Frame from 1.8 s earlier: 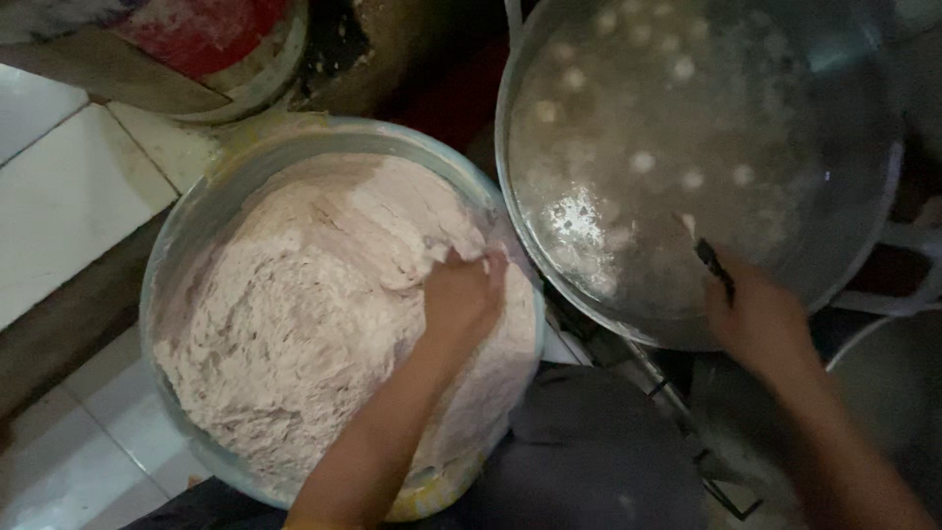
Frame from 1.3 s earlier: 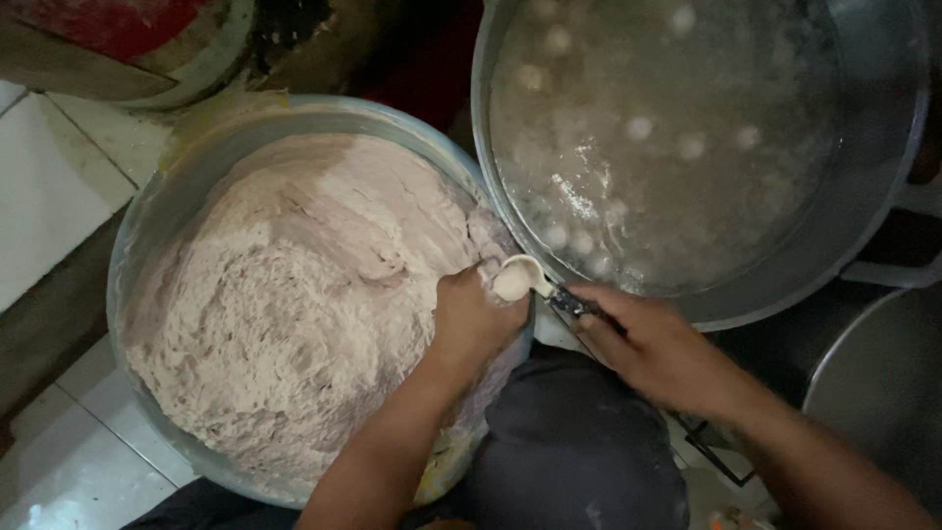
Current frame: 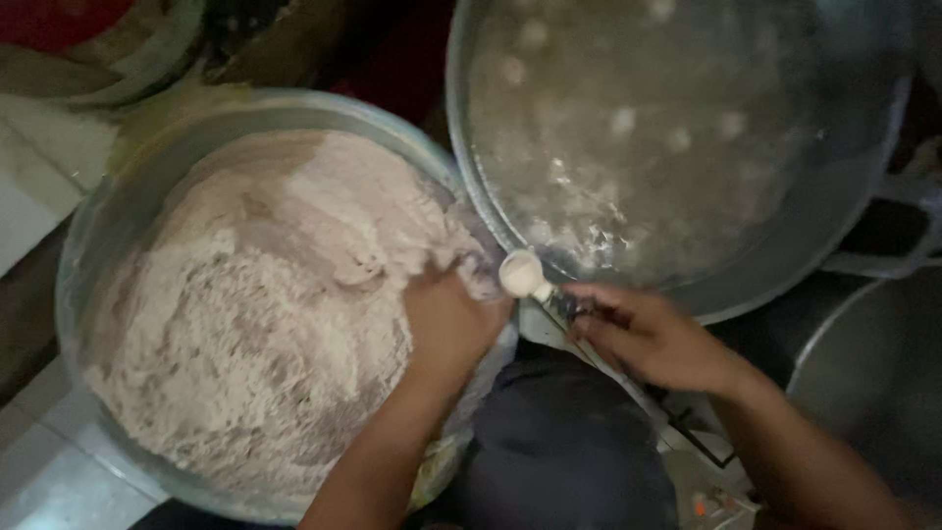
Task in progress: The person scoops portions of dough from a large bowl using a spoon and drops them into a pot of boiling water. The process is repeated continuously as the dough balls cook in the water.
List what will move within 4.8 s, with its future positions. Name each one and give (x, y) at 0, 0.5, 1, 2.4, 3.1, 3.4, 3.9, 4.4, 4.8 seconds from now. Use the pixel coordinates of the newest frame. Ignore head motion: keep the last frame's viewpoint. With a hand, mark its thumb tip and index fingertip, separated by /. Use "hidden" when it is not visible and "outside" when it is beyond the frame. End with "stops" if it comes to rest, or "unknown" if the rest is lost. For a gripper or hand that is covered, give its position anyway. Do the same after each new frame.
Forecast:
white spoon with black handle: (552, 296) (613, 257) (535, 302) (546, 305) (546, 303) (545, 314) (630, 244) (539, 314) (631, 215)
left hand: (511, 287)/(478, 260) (510, 276)/(489, 271) (507, 288)/(470, 262) (510, 292)/(484, 270) (516, 294)/(499, 280) (516, 302)/(493, 281) (509, 283)/(494, 275) (512, 299)/(483, 280) (505, 292)/(463, 284)
right hand: (585, 322)/(560, 291) (629, 298)/(621, 255) (568, 323)/(540, 303) (581, 324)/(558, 309) (575, 334)/(560, 300) (582, 332)/(559, 309) (639, 282)/(635, 249) (573, 326)/(544, 307) (639, 254)/(633, 218)

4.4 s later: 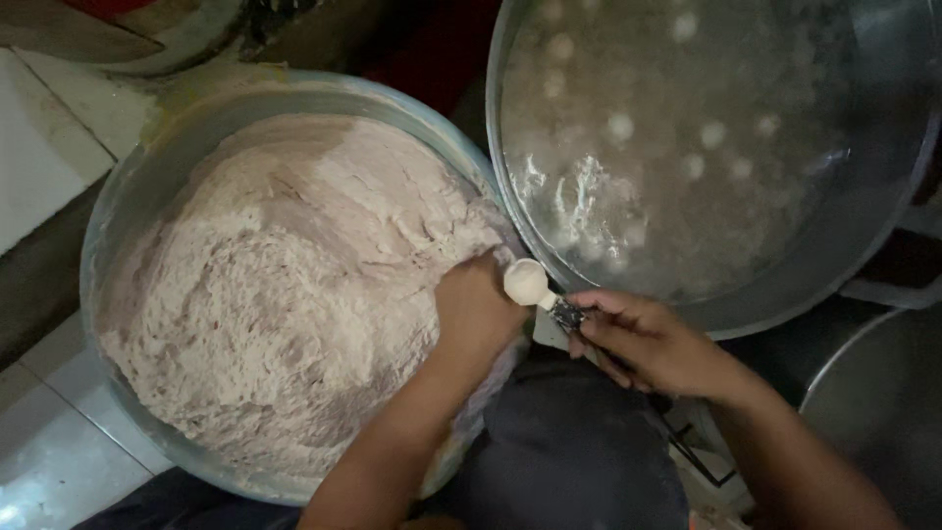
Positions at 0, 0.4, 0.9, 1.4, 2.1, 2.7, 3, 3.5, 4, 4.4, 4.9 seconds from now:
white spoon with black handle: (555, 306) (654, 215) (559, 288) (604, 266) (550, 302) (660, 180) (675, 182) (545, 300) (633, 225) (553, 291) (622, 218)
left hand: (528, 290)/(500, 270) (522, 283)/(480, 271) (529, 278)/(510, 260) (535, 286)/(512, 268) (532, 283)/(518, 273) (516, 293)/(496, 252) (521, 258)/(507, 257) (528, 282)/(512, 268) (522, 274)/(512, 266) (529, 278)/(508, 268) (536, 279)/(506, 260)
right hand: (589, 321)/(560, 300) (659, 255)/(656, 219) (592, 322)/(578, 289) (629, 302)/(613, 272) (577, 336)/(562, 297) (655, 212)/(674, 177) (677, 228)/(681, 196) (575, 331)/(558, 291) (646, 267)/(642, 226) (580, 325)/(566, 285) (638, 257)/(633, 207)

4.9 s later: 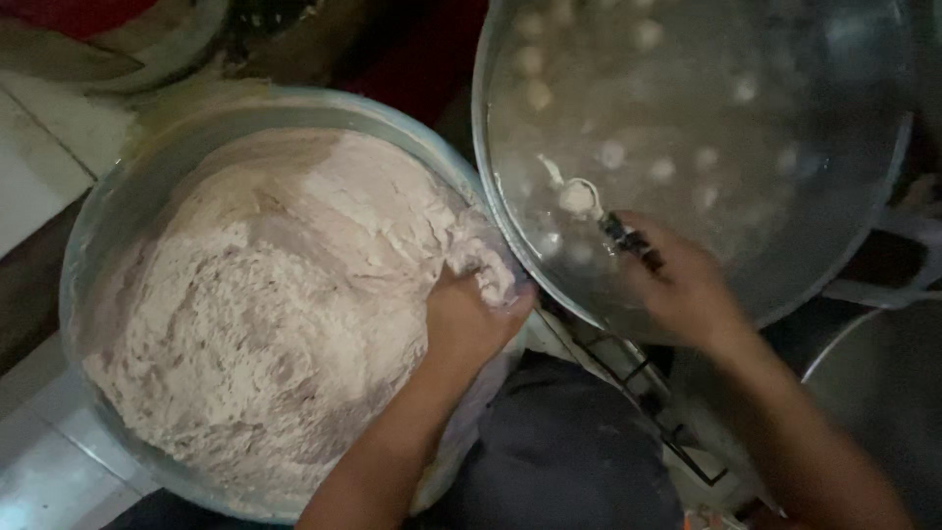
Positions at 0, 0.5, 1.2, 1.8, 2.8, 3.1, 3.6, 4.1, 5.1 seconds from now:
white spoon with black handle: (609, 224) (542, 299) (589, 174) (595, 191) (594, 178) (529, 279) (565, 195) (525, 284) (533, 275)
left hand: (526, 286)/(496, 267) (516, 284)/(497, 268) (438, 185)/(379, 171) (496, 249)/(472, 238) (498, 254)/(482, 247) (505, 261)/(487, 254) (513, 268)/(475, 256) (504, 271)/(488, 259) (498, 270)/(479, 257)
right hand: (626, 261)/(620, 212) (568, 335)/(549, 290) (589, 198)/(584, 167) (610, 233)/(610, 201) (607, 222)/(603, 183) (557, 311)/(539, 271) (586, 230)/(580, 187) (552, 314)/(538, 278) (566, 300)/(554, 264)

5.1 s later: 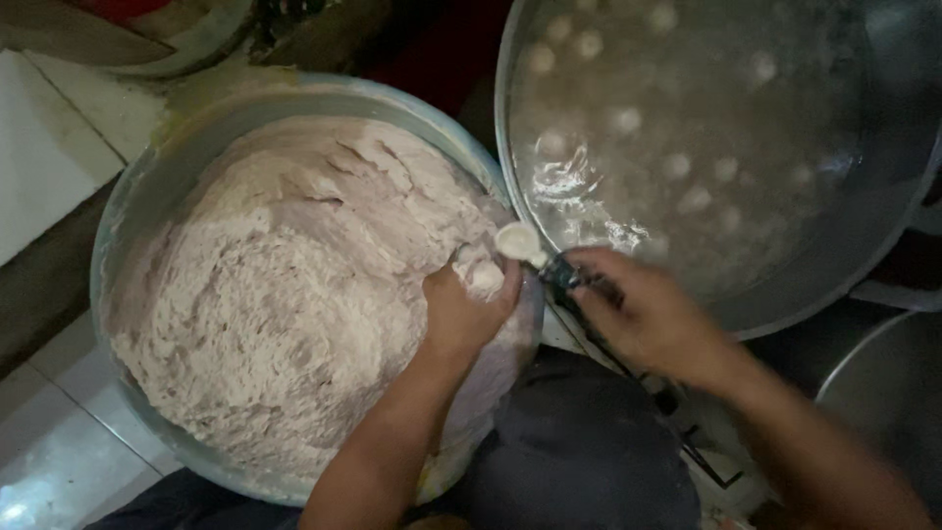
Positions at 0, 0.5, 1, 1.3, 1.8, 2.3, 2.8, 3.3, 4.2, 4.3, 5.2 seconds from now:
white spoon with black handle: (551, 266) (563, 259) (658, 177) (577, 269) (571, 269) (686, 209) (521, 433) (524, 303) outside outside (418, 253)
left hand: (515, 261)/(496, 247) (512, 271)/(482, 237) (515, 248)/(500, 239) (527, 262)/(506, 249) (520, 267)/(496, 257) (488, 314)/(459, 291) (483, 328)/(456, 301) (482, 334)/(460, 314) (462, 346)/(432, 325) (450, 335)/(425, 321) (448, 249)/(395, 238)
right hand: (583, 292)/(572, 256) (594, 285)/(578, 247) (657, 221)/(671, 181) (611, 299)/(596, 271) (600, 295)/(583, 264) (703, 262)/(700, 210) (556, 471)/(523, 420) (543, 364)/(521, 319) outside outside (413, 286)/(387, 186)

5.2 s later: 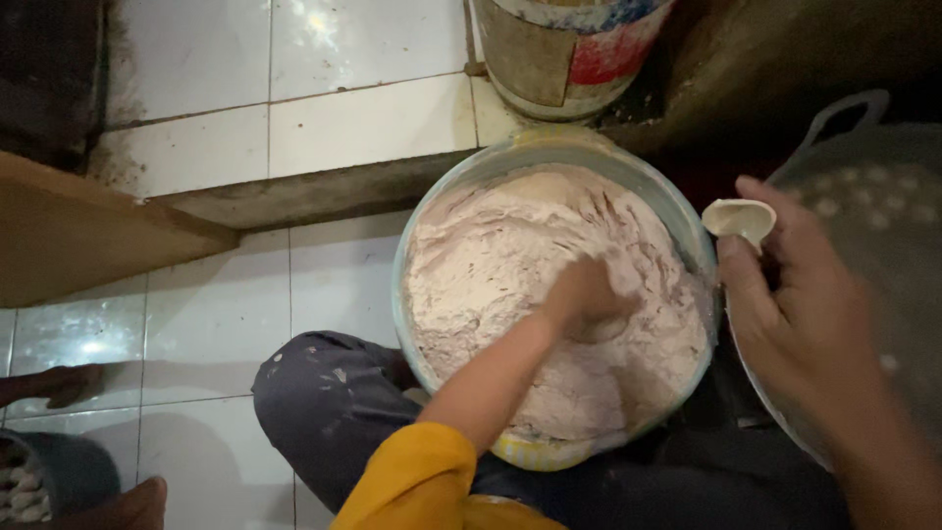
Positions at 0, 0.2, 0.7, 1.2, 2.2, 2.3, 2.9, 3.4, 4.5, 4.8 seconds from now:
white spoon with black handle: (743, 231) (753, 241) (775, 264) (746, 268) (889, 402) (890, 416) (730, 383) (795, 383) (785, 353) (731, 377)
left hand: (649, 298)/(599, 279) (663, 348)/(625, 310) (653, 350)/(617, 319) (647, 337)/(623, 301) (700, 268)/(655, 248) (706, 334)/(659, 296) (704, 361)/(685, 338) (694, 357)/(652, 324) (696, 366)/(656, 334) (701, 351)/(686, 334)
right hand: (732, 245)/(747, 192) (736, 250)/(721, 201) (753, 269)/(748, 264) (738, 282)/(733, 292) (855, 395)/(880, 371) (867, 421)/(889, 395) (750, 421)/(739, 390) (794, 420)/(799, 381) (786, 385)/(794, 352) (748, 409)/(741, 380)

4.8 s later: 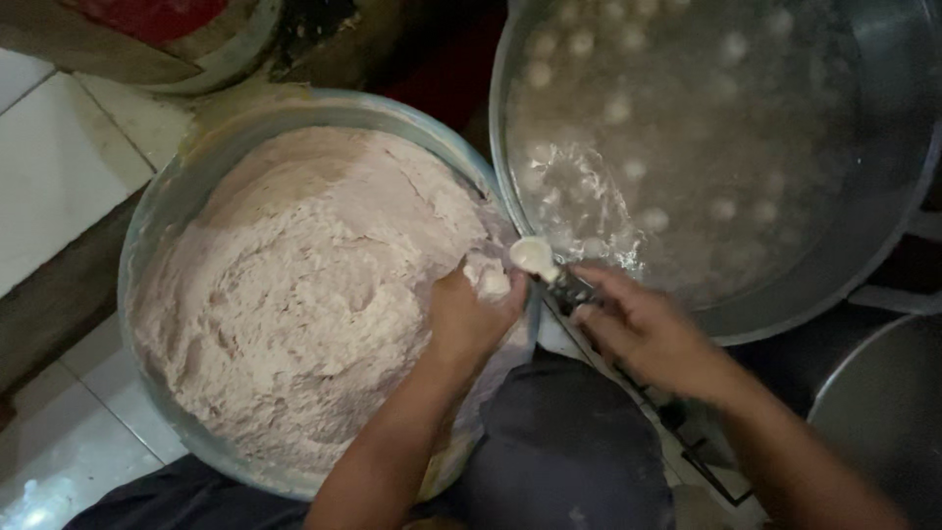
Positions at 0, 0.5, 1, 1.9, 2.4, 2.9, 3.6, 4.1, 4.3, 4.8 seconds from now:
white spoon with black handle: (559, 283) (579, 277) (682, 199) (561, 282) (584, 275) (583, 285) (736, 279) (587, 247) (651, 209) (558, 296)
left hand: (522, 272)/(503, 258) (532, 300)/(498, 262) (527, 269)/(481, 247) (527, 285)/(487, 259) (528, 271)/(505, 260) (530, 295)/(505, 257) (532, 244)/(469, 236) (503, 251)/(461, 219) (509, 255)/(471, 238) (528, 282)/(507, 262)
right hand: (583, 312)/(571, 277) (608, 298)/(589, 269) (678, 228)/(691, 205) (596, 308)/(578, 280) (616, 303)/(602, 271) (619, 307)/(601, 280) (712, 349)/(753, 229) (661, 352)/(683, 235) (650, 265)/(661, 213) (579, 327)/(566, 296)

